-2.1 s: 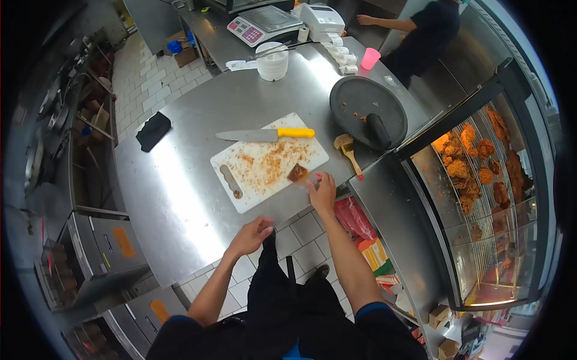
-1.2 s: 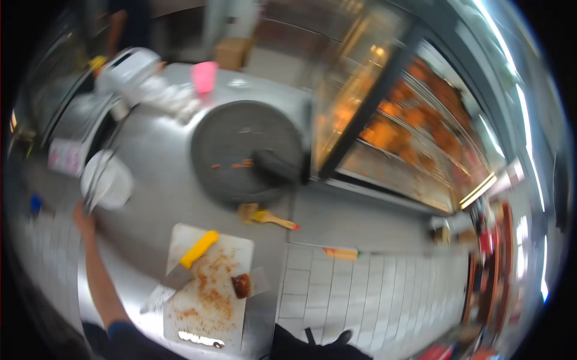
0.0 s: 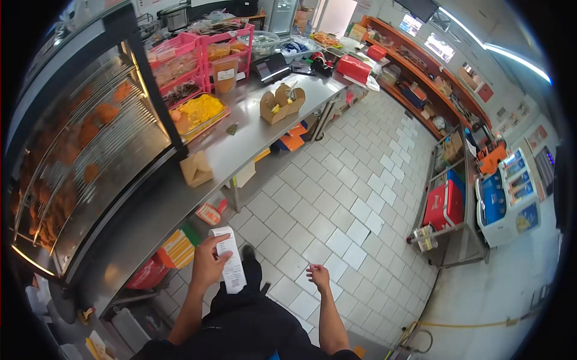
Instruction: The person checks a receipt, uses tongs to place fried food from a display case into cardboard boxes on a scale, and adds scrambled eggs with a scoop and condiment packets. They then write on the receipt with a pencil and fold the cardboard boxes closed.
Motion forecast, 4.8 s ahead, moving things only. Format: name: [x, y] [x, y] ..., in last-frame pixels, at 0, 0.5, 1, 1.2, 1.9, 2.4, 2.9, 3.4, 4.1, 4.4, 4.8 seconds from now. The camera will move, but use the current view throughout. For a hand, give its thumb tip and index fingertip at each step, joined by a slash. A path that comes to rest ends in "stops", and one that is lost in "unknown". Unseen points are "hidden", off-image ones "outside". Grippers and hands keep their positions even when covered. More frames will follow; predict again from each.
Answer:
white paper receipt: [229, 260] [321, 106] [303, 96] [298, 94] stops
wooden pencil: hidden [292, 87] [292, 87] [289, 87] [312, 94] [314, 92] [315, 91] [294, 89] stops
clear packet of brown sauce: hidden hidden hidden hidden hidden hidden hidden hidden [161, 53] [161, 54] [161, 40]
left hand: [231, 253]/[229, 236] [323, 106]/[321, 89] [308, 95]/[295, 89] [311, 98]/[293, 91] [308, 99]/[291, 90] [308, 98]/[291, 90] [310, 97]/[291, 89] [323, 106]/[316, 107] [242, 135]/[236, 137] [223, 137]/[218, 139] [224, 134]/[218, 137]
right hand: [310, 263]/[310, 265] [348, 224]/[346, 229] [304, 78]/[302, 76] [295, 79]/[295, 79] [304, 95]/[303, 92] [305, 95]/[305, 92] [307, 94]/[307, 92] [301, 80]/[297, 75] [167, 46]/[166, 47] [163, 46]/[164, 45] [168, 35]/[169, 35]

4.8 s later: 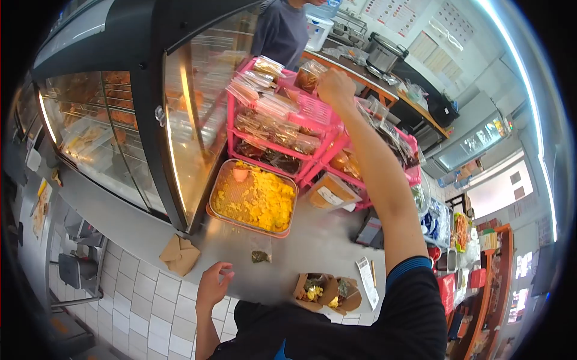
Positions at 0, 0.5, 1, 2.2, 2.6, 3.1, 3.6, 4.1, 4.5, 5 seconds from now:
brown cardboard food box: [343, 294] [343, 294] [341, 294] [334, 285] [335, 287] [337, 291] [341, 291] [339, 294] stops
brown cardboard food box: [312, 290] [312, 290] [320, 287] [298, 286] stops
clear packet of brown sauce: [309, 76] [358, 175] hidden [297, 286] stops
left hand: [233, 273]/[230, 265] [254, 279]/[255, 269] [326, 294]/[329, 289] [344, 308]/[343, 300] [348, 296]/[348, 288] [342, 291]/[355, 283] [351, 293]/[359, 281] [347, 293]/[342, 283] stops
right hand: [323, 78]/[326, 80] [367, 169]/[365, 173] [356, 296]/[355, 296] [348, 311]/[352, 302] [351, 300]/[355, 296] [348, 305]/[351, 297] [352, 304]/[358, 297] [353, 302]/[355, 300] [351, 298]/[350, 298] [353, 302]/[355, 304]

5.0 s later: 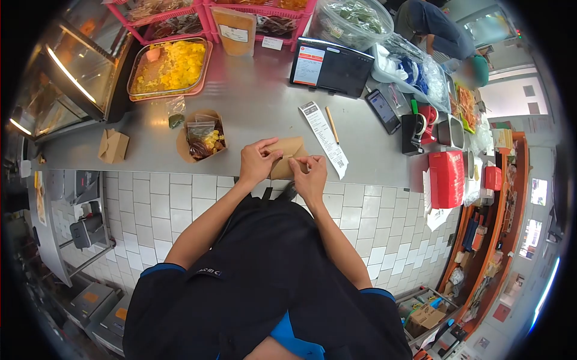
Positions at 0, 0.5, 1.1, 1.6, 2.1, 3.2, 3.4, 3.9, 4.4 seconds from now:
brown cardboard food box: [285, 157] [286, 157] [287, 155] [294, 126] [287, 127] stops
left hand: [281, 150]/[276, 137] [279, 151]/[275, 137] [281, 156]/[275, 139] [294, 144]/[279, 106] [182, 145]/[175, 139] [205, 140]/[197, 116] [203, 141]/[187, 117] [190, 139]/[189, 138] [194, 142]/[189, 138]
right hand: [292, 158]/[298, 162] [291, 154]/[296, 156] [293, 152]/[296, 155] [336, 153]/[338, 150] [202, 126]/[201, 126] [212, 138]/[205, 125] [204, 137]/[199, 121] [207, 142]/[211, 139] [207, 141]/[214, 141]

